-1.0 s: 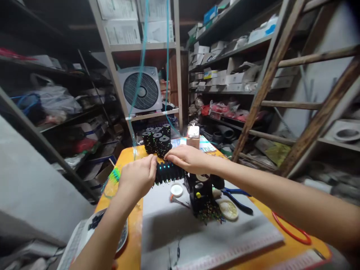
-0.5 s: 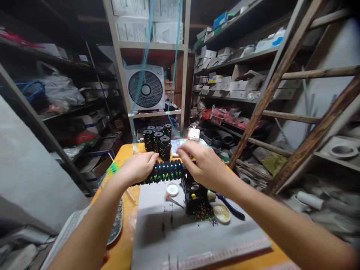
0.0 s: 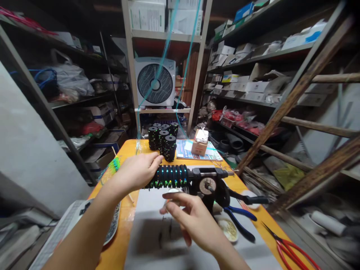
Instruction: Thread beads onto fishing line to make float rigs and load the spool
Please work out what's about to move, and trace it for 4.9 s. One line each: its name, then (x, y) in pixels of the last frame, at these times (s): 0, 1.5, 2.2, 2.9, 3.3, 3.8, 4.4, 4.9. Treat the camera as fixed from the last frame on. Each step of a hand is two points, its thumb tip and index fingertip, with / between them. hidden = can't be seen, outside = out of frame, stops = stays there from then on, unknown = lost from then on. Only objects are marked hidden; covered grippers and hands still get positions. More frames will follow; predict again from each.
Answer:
left hand: (161, 157)/(158, 168) (172, 164)/(174, 162) (174, 153)/(172, 148) (168, 160)/(171, 161) (169, 159)/(172, 160) (172, 156)/(174, 157) (176, 155)/(180, 158) (179, 166)/(184, 164)
right hand: (166, 201)/(162, 202) (187, 164)/(179, 168) (185, 167)/(179, 169) (186, 165)/(182, 167) (187, 182)/(181, 179) (194, 182)/(184, 179) (198, 175)/(186, 157) (213, 234)/(210, 239)

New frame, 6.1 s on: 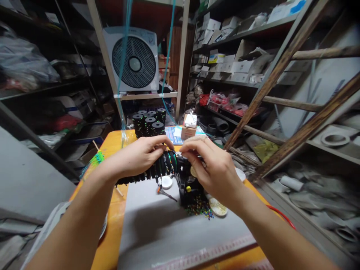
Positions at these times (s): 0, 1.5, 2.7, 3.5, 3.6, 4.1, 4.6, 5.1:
left hand: (166, 148)/(173, 152) (165, 148)/(172, 152) (143, 168)/(154, 154) (154, 177)/(163, 150) (153, 176)/(162, 150) (152, 177)/(162, 150) (152, 177)/(163, 150) (154, 176)/(161, 150)
right hand: (188, 150)/(181, 155) (185, 165)/(175, 164) (209, 217)/(208, 221) (185, 163)/(182, 164) (177, 157)/(173, 160) (174, 159)/(168, 165) (175, 162)/(170, 170) (169, 180)/(163, 177)

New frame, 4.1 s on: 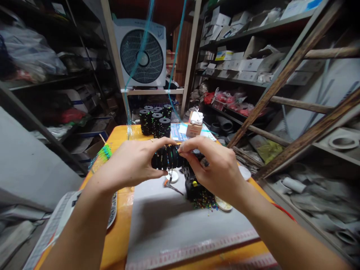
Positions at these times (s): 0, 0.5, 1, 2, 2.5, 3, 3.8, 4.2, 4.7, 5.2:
row of black foam line spools: (157, 159) (155, 159) (155, 159) (159, 158) (150, 158) (146, 159) (146, 160) (145, 161) (144, 161) (151, 158)
left hand: (163, 169)/(173, 143) (164, 169)/(174, 144) (166, 168)/(172, 143) (160, 170)/(160, 150) (163, 169)/(160, 149) (161, 168)/(161, 151) (158, 170)/(161, 148) (158, 170)/(161, 148) (157, 169)/(161, 149) (157, 172)/(161, 145)
right hand: (188, 151)/(183, 157) (189, 154)/(184, 161) (183, 172)/(176, 168) (211, 210)/(208, 215) (182, 164)/(178, 168) (163, 153)/(160, 158) (164, 155)/(166, 162) (169, 156)/(166, 162) (172, 164)/(161, 165) (179, 187)/(170, 168)

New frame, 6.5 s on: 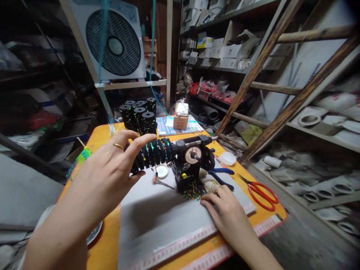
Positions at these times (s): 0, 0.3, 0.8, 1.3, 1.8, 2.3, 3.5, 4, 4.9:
row of black foam line spools: (142, 155) (140, 157) (138, 157) (139, 157) (133, 158) (131, 160) (134, 159) (135, 157) (138, 156)
left hand: (137, 165)/(150, 138) (136, 163)/(147, 139) (140, 166)/(147, 146) (143, 163)/(146, 147) (144, 165)/(147, 147) (143, 167)/(145, 146) (142, 165)/(145, 147) (144, 168)/(145, 154) (137, 165)/(145, 157)
right hand: (205, 198)/(203, 201) (206, 198)/(203, 201) (209, 197)/(204, 195) (189, 162)/(187, 159) (158, 149)/(155, 156) (161, 154)/(154, 162) (171, 178)/(153, 172) (171, 154)/(169, 156) (183, 144)/(183, 151)

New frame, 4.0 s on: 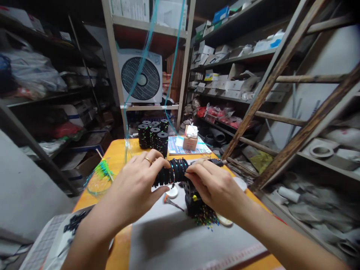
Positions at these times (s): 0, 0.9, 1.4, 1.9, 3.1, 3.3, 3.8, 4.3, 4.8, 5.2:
left hand: (165, 184)/(168, 171) (160, 180)/(168, 174) (160, 180)/(168, 173) (159, 183)/(167, 174) (159, 181)/(165, 169) (160, 181)/(165, 169) (163, 171)/(169, 158) (168, 180)/(180, 160) (167, 180)/(179, 159) (171, 181)/(180, 159)
right hand: (191, 174)/(188, 176) (201, 166)/(200, 172) (198, 168)/(198, 175) (190, 185)/(193, 193) (181, 174)/(179, 169) (181, 188)/(173, 184) (202, 180)/(186, 166) (216, 205)/(210, 203) (216, 228)/(213, 230) (218, 202)/(213, 204)

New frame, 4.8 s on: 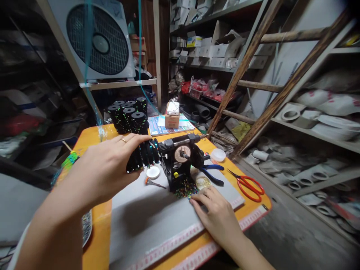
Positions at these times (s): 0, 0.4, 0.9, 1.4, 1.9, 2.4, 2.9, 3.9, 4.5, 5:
row of black foam line spools: (132, 157) (130, 158) (130, 159) (129, 158) (129, 159) (127, 159) (127, 158) (126, 158) (126, 158) (118, 161)
left hand: (137, 165)/(149, 140) (141, 165)/(150, 140) (139, 166)/(149, 143) (137, 165)/(148, 144) (138, 165)/(147, 143) (140, 166)/(147, 143) (140, 165)/(138, 148) (140, 167)/(137, 148) (134, 166)/(139, 145) (135, 166)/(136, 153)
right hand: (194, 198)/(192, 200) (191, 178)/(186, 181) (159, 138)/(153, 143) (156, 141)/(151, 146) (155, 147)/(151, 148) (154, 157)/(150, 153) (193, 195)/(193, 200) (189, 199)/(190, 200) (187, 177)/(183, 181) (139, 147)/(133, 151)

